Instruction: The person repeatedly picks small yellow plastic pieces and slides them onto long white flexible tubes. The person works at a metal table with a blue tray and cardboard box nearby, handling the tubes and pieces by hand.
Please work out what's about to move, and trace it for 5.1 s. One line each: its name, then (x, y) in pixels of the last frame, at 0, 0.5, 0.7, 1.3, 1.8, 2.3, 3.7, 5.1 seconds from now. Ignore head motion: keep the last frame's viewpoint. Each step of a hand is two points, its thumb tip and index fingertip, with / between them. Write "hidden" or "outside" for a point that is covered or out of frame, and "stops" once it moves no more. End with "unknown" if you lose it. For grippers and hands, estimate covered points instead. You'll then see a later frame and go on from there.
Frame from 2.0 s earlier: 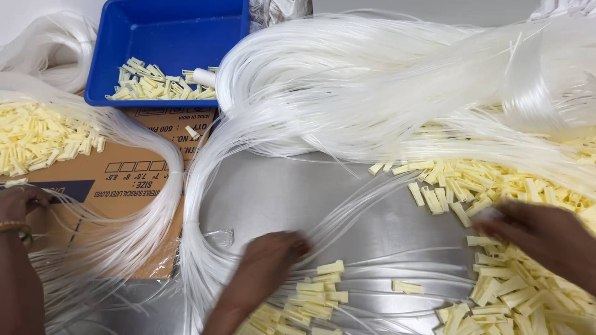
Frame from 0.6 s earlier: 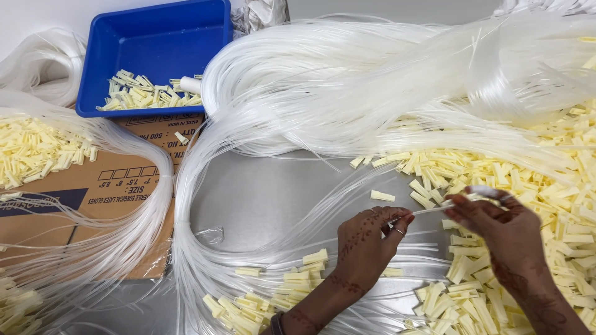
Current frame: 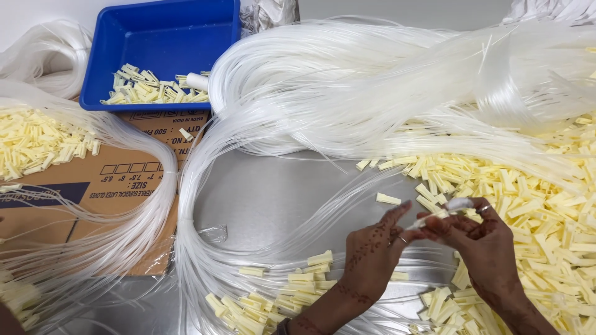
yellow plastic clamp: (388, 199) (388, 199) (388, 205) (496, 212) (478, 219) (419, 232) hidden hidden
yellow plastic clamp: hidden hidden hidden hidden hidden hidden (512, 222) (380, 231)
white flexible tube: hidden (343, 204) (357, 191) (440, 223) (433, 223) (400, 236) hidden hidden
white flexible tube: hidden hidden hidden hidden hidden hidden (446, 227) (410, 233)
left hand: (419, 238)/(411, 207) (328, 234)/(325, 233) (353, 224)/(344, 217) (421, 234)/(417, 230) (414, 239)/(412, 232) (403, 244)/(410, 222) (433, 235)/(429, 230) (355, 235)/(369, 236)
right hand: (441, 223)/(448, 211) (406, 212)/(413, 206) (392, 213)/(389, 190) (497, 218)/(512, 202) (485, 222)/(493, 210) (447, 235)/(445, 229) (511, 225)/(513, 219) (464, 224)/(459, 217)

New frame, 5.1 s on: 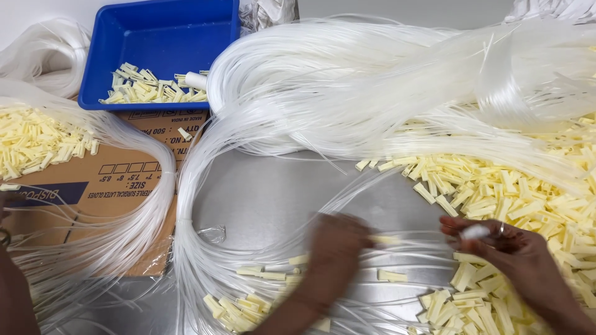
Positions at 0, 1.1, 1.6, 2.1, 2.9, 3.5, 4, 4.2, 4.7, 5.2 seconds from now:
yellow plastic clamp: hidden (469, 209) (503, 216) (493, 231) (469, 235) (457, 250) hidden hidden hidden hidden
yellow plastic clamp: hidden hidden hidden hidden hidden hidden hidden (423, 188) (483, 200) (491, 215)
white flexible tube: hidden (410, 201) (454, 218) (458, 237) (442, 241) (435, 254) hidden hidden hidden hidden
white flexible tube: hidden hidden hidden hidden hidden hidden (344, 213) (371, 194) (405, 205) (445, 224)
left hand: (359, 243)/(373, 245) (392, 213)/(395, 206) (436, 228)/(435, 224) (440, 249)/(444, 240) (424, 257)/(428, 237) (428, 262)/(442, 234) (324, 239)/(323, 239) (356, 221)/(350, 209) (382, 215)/(383, 208) (425, 234)/(424, 229)
right hand: (469, 235)/(464, 228) (477, 220)/(480, 202) (516, 226)/(529, 211) (500, 238)/(507, 223) (500, 241)/(495, 237) (492, 254)/(489, 246) (465, 222)/(465, 206) (437, 197)/(422, 182) (472, 212)/(484, 197) (505, 215)/(512, 206)

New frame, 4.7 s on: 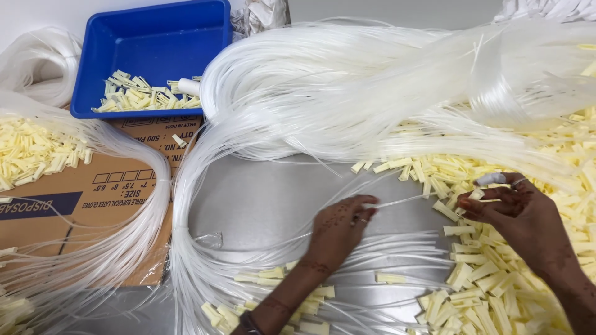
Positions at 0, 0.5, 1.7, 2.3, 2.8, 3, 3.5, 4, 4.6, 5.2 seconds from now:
yellow plastic clamp: (476, 195) (486, 211) (334, 271) (334, 271) (334, 271) (334, 271) (334, 271) (334, 271) (334, 271) hidden
yellow plastic clamp: hidden hidden hidden (451, 185) (502, 198) (485, 203) (470, 208) (438, 218) (316, 259) hidden
white flexible tube: (399, 202) (439, 220) hidden hidden hidden hidden hidden hidden hidden hidden
white flexible tube: hidden hidden (346, 196) (370, 189) (441, 213) (440, 214) (430, 216) (415, 222) hidden hidden
white flexible tube: hidden hidden hidden hidden hidden hidden hidden hidden (316, 222) (400, 203)
left hand: (376, 213)/(377, 206) (420, 232)/(418, 226) (328, 221)/(325, 219) (355, 213)/(355, 206) (416, 225)/(418, 219) (423, 226)/(420, 218) (418, 231)/(415, 221) (415, 229)/(416, 220) (295, 251)/(293, 233) (367, 218)/(370, 211)
right hand: (465, 206)/(477, 191) (499, 209)/(505, 200) (433, 188)/(443, 191) (447, 193)/(462, 177) (489, 203)/(500, 189) (475, 206)/(487, 194) (458, 210)/(461, 207) (462, 215)/(470, 197) (453, 211)/(452, 209) (467, 208)/(463, 200)

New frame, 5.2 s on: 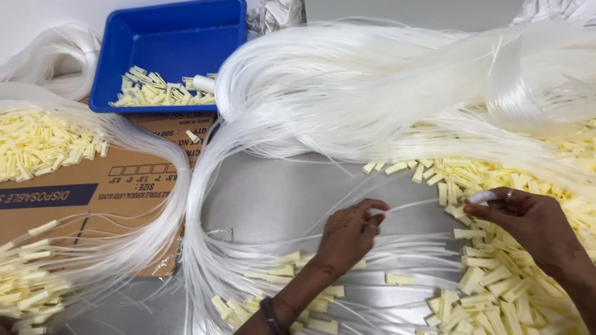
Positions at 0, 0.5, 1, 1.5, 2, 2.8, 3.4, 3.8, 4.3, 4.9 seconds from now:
yellow plastic clamp: (468, 206) (508, 204) (490, 202) (447, 224) (351, 257) hidden hidden hidden hidden hidden
yellow plastic clamp: hidden hidden hidden hidden hidden (466, 208) (480, 200) (485, 199) (491, 199) (452, 214)
white flexible tube: (410, 205) (458, 217) (449, 211) (423, 230) hidden hidden hidden hidden hidden hidden
white flexible tube: hidden hidden hidden hidden (358, 200) (440, 205) (446, 208) (446, 207) (450, 210) (427, 222)
left hand: (376, 219)/(380, 212) (438, 229)/(435, 224) (430, 226)/(428, 218) (436, 230)/(432, 209) (338, 220)/(335, 219) (420, 212)/(419, 207) (427, 221)/(425, 216) (423, 221)/(422, 215) (426, 221)/(425, 216) (435, 228)/(431, 211)
right hand: (478, 211)/(474, 204) (528, 205)/(533, 208) (508, 205)/(516, 199) (459, 227)/(463, 215) (455, 203)/(447, 190) (476, 219)/(475, 212) (501, 196)/(503, 194) (507, 191)/(506, 189) (508, 195)/(514, 190) (465, 216)/(467, 203)

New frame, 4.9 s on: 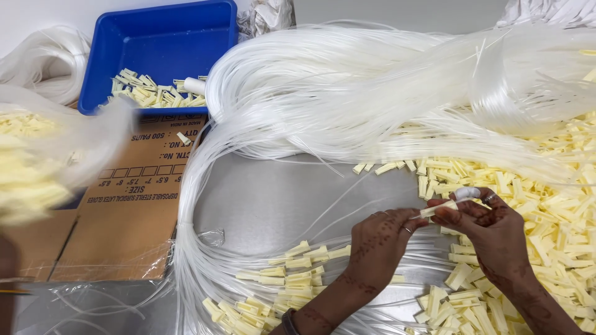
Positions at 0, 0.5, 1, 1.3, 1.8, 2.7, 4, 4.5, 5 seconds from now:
yellow plastic clamp: (439, 208) (339, 255) hidden hidden hidden hidden hidden hidden hidden
yellow plastic clamp: hidden (446, 202) (445, 213) (412, 218) (409, 227) (489, 208) (336, 257) stops
yellow plastic clamp: hidden hidden hidden hidden hidden hidden (398, 171) (505, 209) (485, 213)
white flexible tube: (349, 213) (344, 217) (400, 198) (432, 226) (426, 233) (445, 215) hidden hidden hidden
white flexible tube: (340, 199) (340, 199) (340, 199) (340, 199) (340, 199) (340, 199) (361, 186) (456, 214) (449, 221)
left hand: (422, 223)/(419, 206) (314, 222)/(315, 221) (373, 208)/(375, 207) (405, 238)/(401, 212) (404, 234)/(405, 216) (419, 227)/(420, 213) (337, 208)/(337, 199) (431, 221)/(426, 216) (429, 229)/(427, 223)
right hand: (452, 210)/(455, 198) (444, 220)/(441, 200) (447, 226)/(451, 208) (431, 220)/(430, 215) (432, 227)/(427, 222) (510, 203)/(512, 200) (411, 180)/(413, 182) (513, 214)/(525, 211) (492, 217)/(503, 203)

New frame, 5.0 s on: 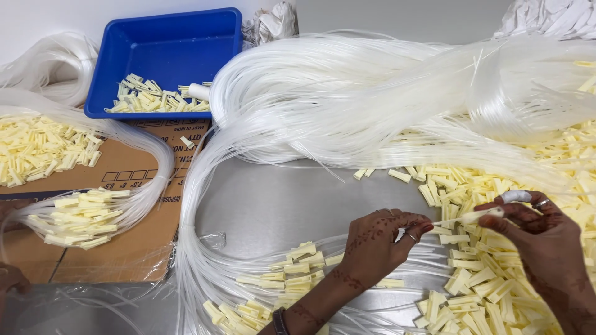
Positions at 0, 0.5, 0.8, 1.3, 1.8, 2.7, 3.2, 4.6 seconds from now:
yellow plastic clamp: (482, 215) (458, 209) (450, 215) (300, 231) (300, 231) (300, 231) (300, 231) (292, 232)
white flexible tube: (447, 221) (434, 213) (426, 218) (335, 200) (335, 200) (335, 200) (335, 200) (336, 213)
tied bundle of white tubes with yellow clamps: (203, 264) (203, 264) (203, 264) (203, 264) (203, 264) (202, 278) (199, 280) (192, 273)
left hand: (428, 230)/(426, 225) (430, 223)/(428, 209) (431, 228)/(435, 196) (300, 231)/(299, 208) (354, 229)/(342, 212) (404, 276)/(385, 239) outside/(393, 276) (346, 258)/(349, 242)
right hand: (490, 220)/(500, 206) (481, 217)/(482, 207) (479, 220)/(486, 196) (464, 249)/(471, 237) (441, 282)/(432, 271) outside (455, 331)/(444, 301) (370, 205)/(367, 197)

